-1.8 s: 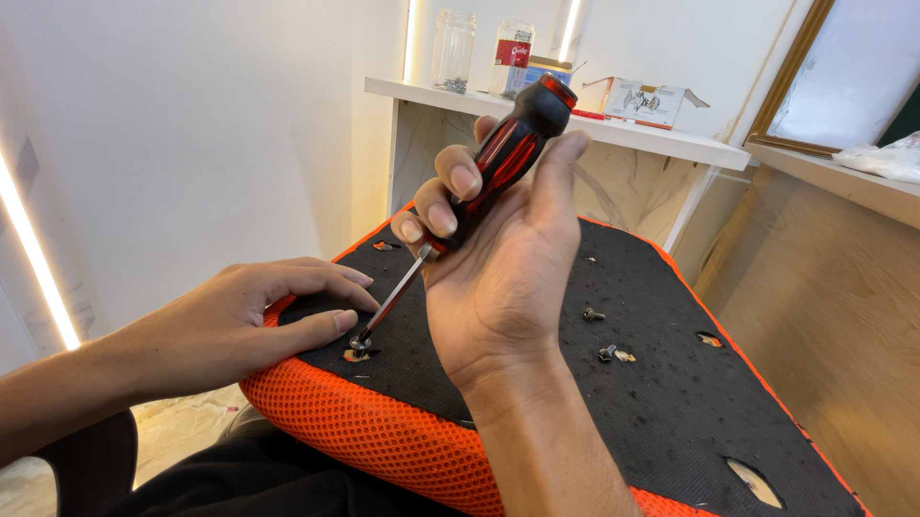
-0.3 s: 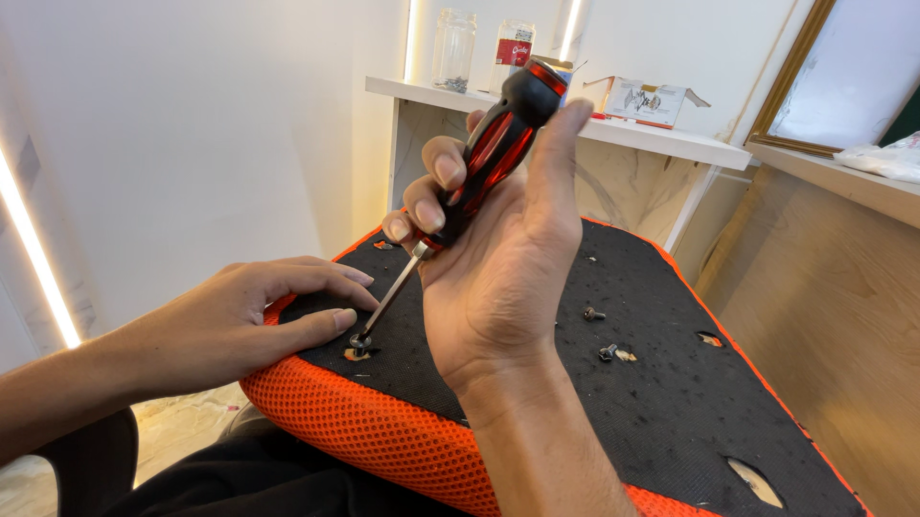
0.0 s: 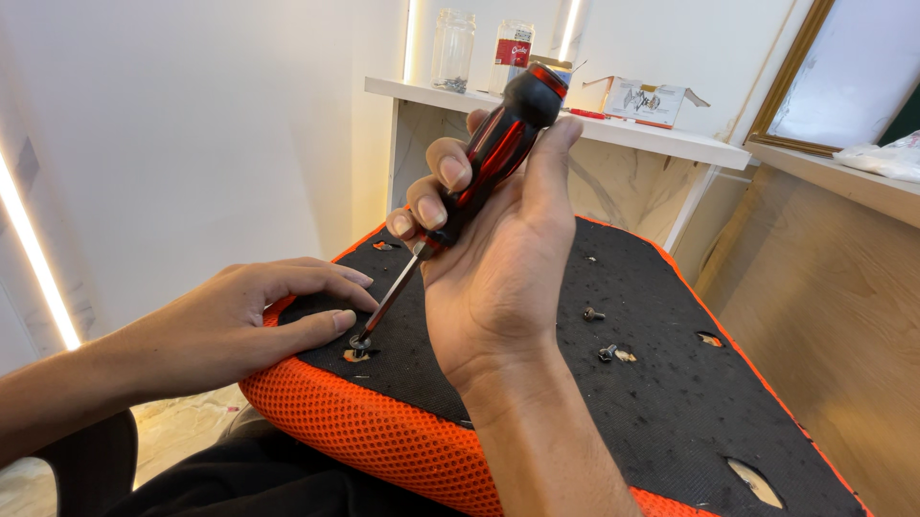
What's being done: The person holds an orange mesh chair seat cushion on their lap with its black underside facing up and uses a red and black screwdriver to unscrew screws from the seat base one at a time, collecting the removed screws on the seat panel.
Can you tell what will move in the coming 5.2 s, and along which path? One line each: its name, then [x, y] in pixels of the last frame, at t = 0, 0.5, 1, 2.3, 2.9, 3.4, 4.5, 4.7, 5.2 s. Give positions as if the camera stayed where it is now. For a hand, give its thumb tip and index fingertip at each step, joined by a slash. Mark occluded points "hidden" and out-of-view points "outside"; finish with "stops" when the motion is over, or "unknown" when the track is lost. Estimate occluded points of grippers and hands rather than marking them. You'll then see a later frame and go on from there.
left hand: [343, 320]/[365, 314] [342, 327]/[368, 314] [336, 352]/[368, 335] [344, 356]/[369, 337] [324, 355]/[363, 332] [321, 353]/[367, 336] [329, 336]/[372, 289] [337, 316]/[376, 287] [338, 317]/[373, 293]
right hand: [590, 115]/[473, 125] [576, 120]/[482, 147] [568, 98]/[449, 129] [588, 117]/[461, 124] [566, 117]/[468, 138] [577, 117]/[459, 125] [573, 107]/[454, 133] [574, 97]/[445, 116] [560, 120]/[460, 137]

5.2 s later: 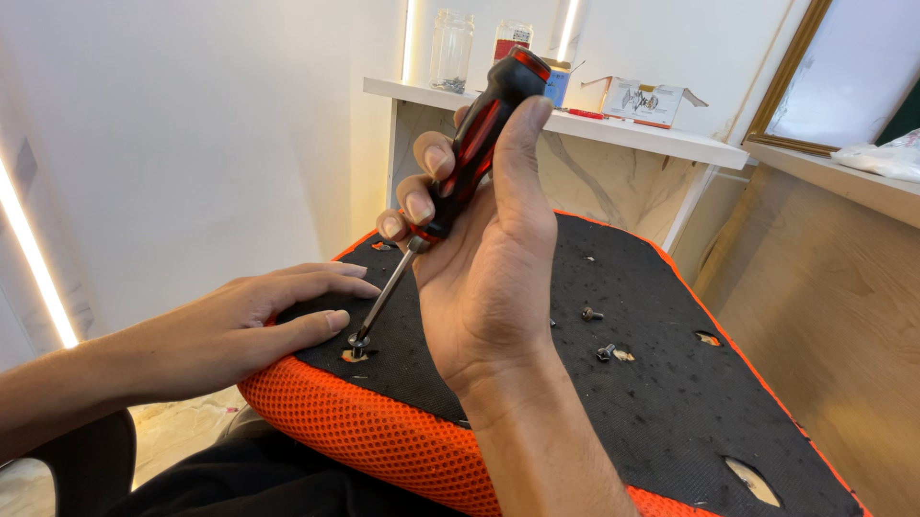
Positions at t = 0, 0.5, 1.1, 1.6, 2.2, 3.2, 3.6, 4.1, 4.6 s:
right hand: [558, 121]/[458, 138] [569, 112]/[454, 118] [573, 111]/[457, 122] [565, 116]/[462, 132] [575, 116]/[455, 134] [578, 119]/[460, 121] [590, 130]/[463, 143] [573, 118]/[457, 127] [576, 124]/[464, 130]

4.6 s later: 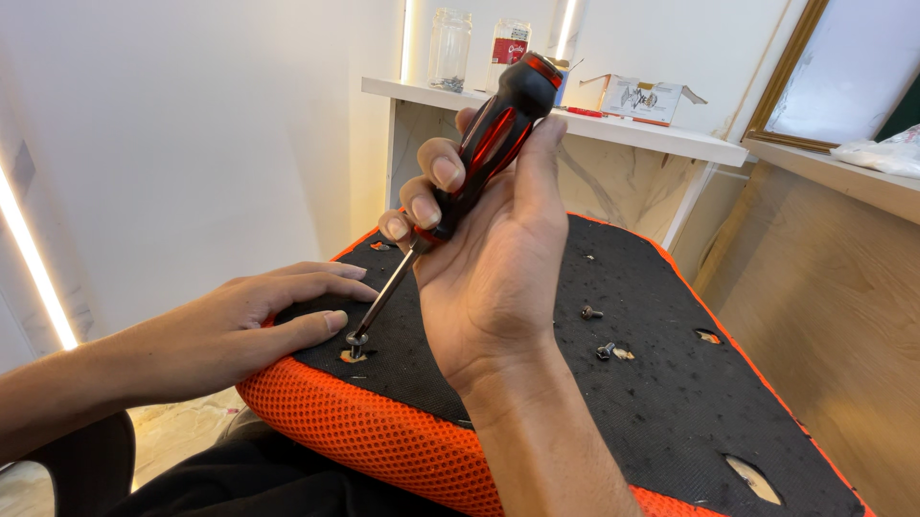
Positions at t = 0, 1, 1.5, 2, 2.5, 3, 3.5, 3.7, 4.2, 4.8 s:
red and black screwdriver: [460, 192] [457, 187] [438, 183] [422, 176] [398, 181] [412, 186] [416, 177] [421, 177] [398, 176] [409, 181]
left hand: [335, 320]/[372, 299] [335, 319]/[372, 307] [345, 359]/[376, 342] [353, 351]/[368, 337] [360, 355]/[352, 342] [347, 381]/[365, 340] [354, 364]/[357, 346] [355, 363]/[361, 344] [355, 359]/[384, 345] [354, 355]/[369, 341]
right hand: [575, 119]/[463, 125] [585, 105]/[459, 124] [545, 96]/[424, 110] [523, 59]/[415, 114] [473, 70]/[379, 136] [512, 65]/[379, 116] [518, 91]/[400, 112] [530, 69]/[395, 108] [484, 91]/[391, 128] [513, 65]/[380, 99]

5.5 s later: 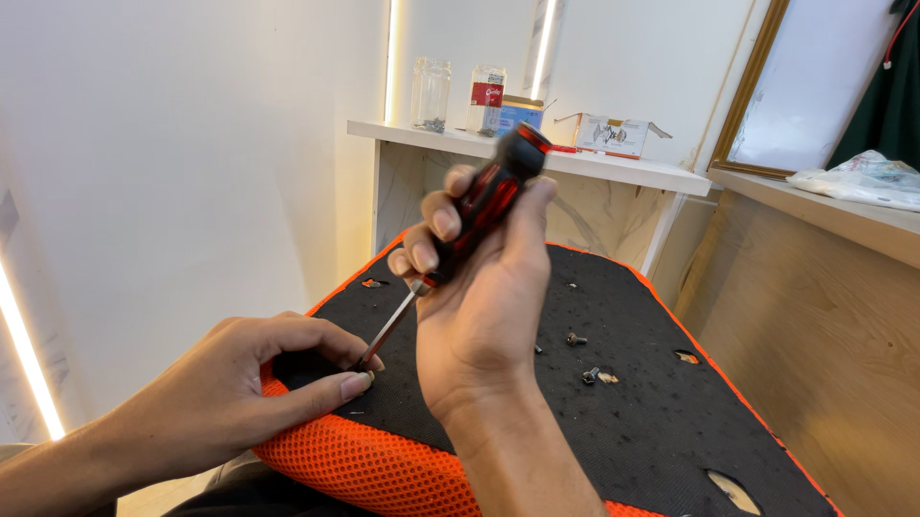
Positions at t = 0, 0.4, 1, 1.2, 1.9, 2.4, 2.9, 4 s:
red and black screwdriver: [453, 244] [468, 254] [447, 244] [450, 247] [460, 250] [422, 239] [440, 238] [424, 236]
right hand: [558, 173]/[463, 188] [587, 189]/[498, 205] [579, 171]/[462, 199] [572, 158]/[453, 185] [582, 174]/[468, 191] [546, 149]/[422, 198] [557, 161]/[445, 183] [530, 151]/[415, 188]

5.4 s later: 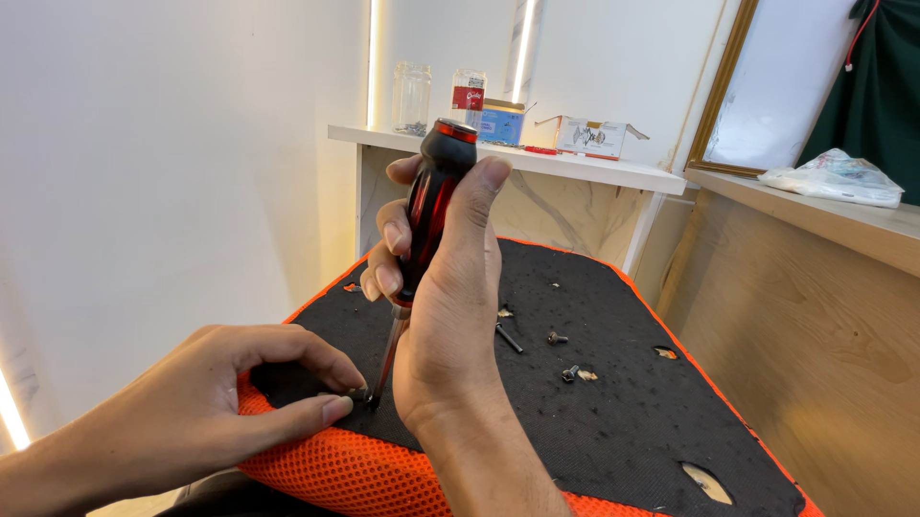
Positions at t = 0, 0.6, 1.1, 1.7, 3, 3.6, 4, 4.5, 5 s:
red and black screwdriver: [418, 258] [437, 324] [550, 329] [567, 342] [584, 361] [620, 351] [682, 313] [706, 320] [757, 412]
orange mesh seat cushion with black underside: [520, 379] [520, 379] [520, 379] [520, 379] [520, 379] [520, 379] [520, 379] [474, 367] [478, 364]
dark metal screw: [358, 395] [367, 387] [382, 361] [460, 337] hidden hidden [442, 337] stops
left hand: [334, 410]/[347, 388] [349, 386]/[361, 390] [370, 362]/[373, 363] [453, 336]/[469, 337] [464, 345]/[471, 289] [462, 322]/[442, 285] [438, 265]/[422, 245] [399, 280]/[375, 258] [403, 277]/[375, 256]
right hand: [513, 156]/[395, 190] [465, 255]/[426, 283] [542, 275]/[539, 308] [538, 294]/[534, 322] [584, 277]/[546, 292] [591, 280]/[574, 255] [644, 257]/[649, 279] [667, 337]/[709, 365] [674, 356]/[701, 404]

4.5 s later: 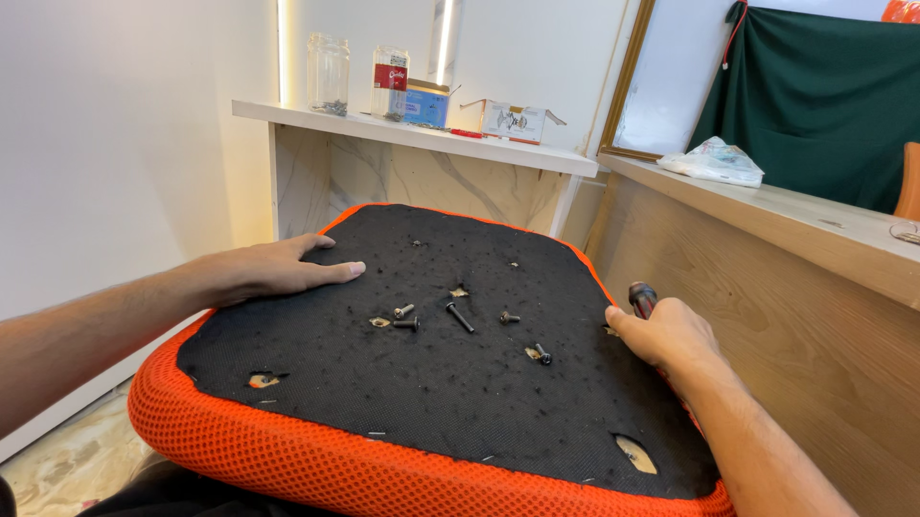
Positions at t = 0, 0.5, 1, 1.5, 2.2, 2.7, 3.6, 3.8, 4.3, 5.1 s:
red and black screwdriver: [644, 302] [687, 382] [673, 345] [687, 329] [381, 158] [335, 167] [335, 170] [342, 174] [326, 161] [328, 159]
left hand: [353, 269]/[325, 247] [358, 266]/[326, 245] [346, 276]/[320, 264] [309, 265]/[312, 261] [292, 277]/[294, 283] [282, 276]/[289, 281] [270, 302]/[281, 285] [276, 299]/[281, 283] [275, 291]/[281, 284] [275, 289]/[287, 284]
right hand: [611, 318]/[647, 342] [617, 335]/[639, 378] [629, 346]/[646, 386] [655, 296]/[672, 324] [396, 63]/[381, 61] [338, 98]/[312, 133] [325, 130]/[326, 140] [332, 127]/[332, 137] [308, 120]/[315, 130] [312, 127]/[315, 136]

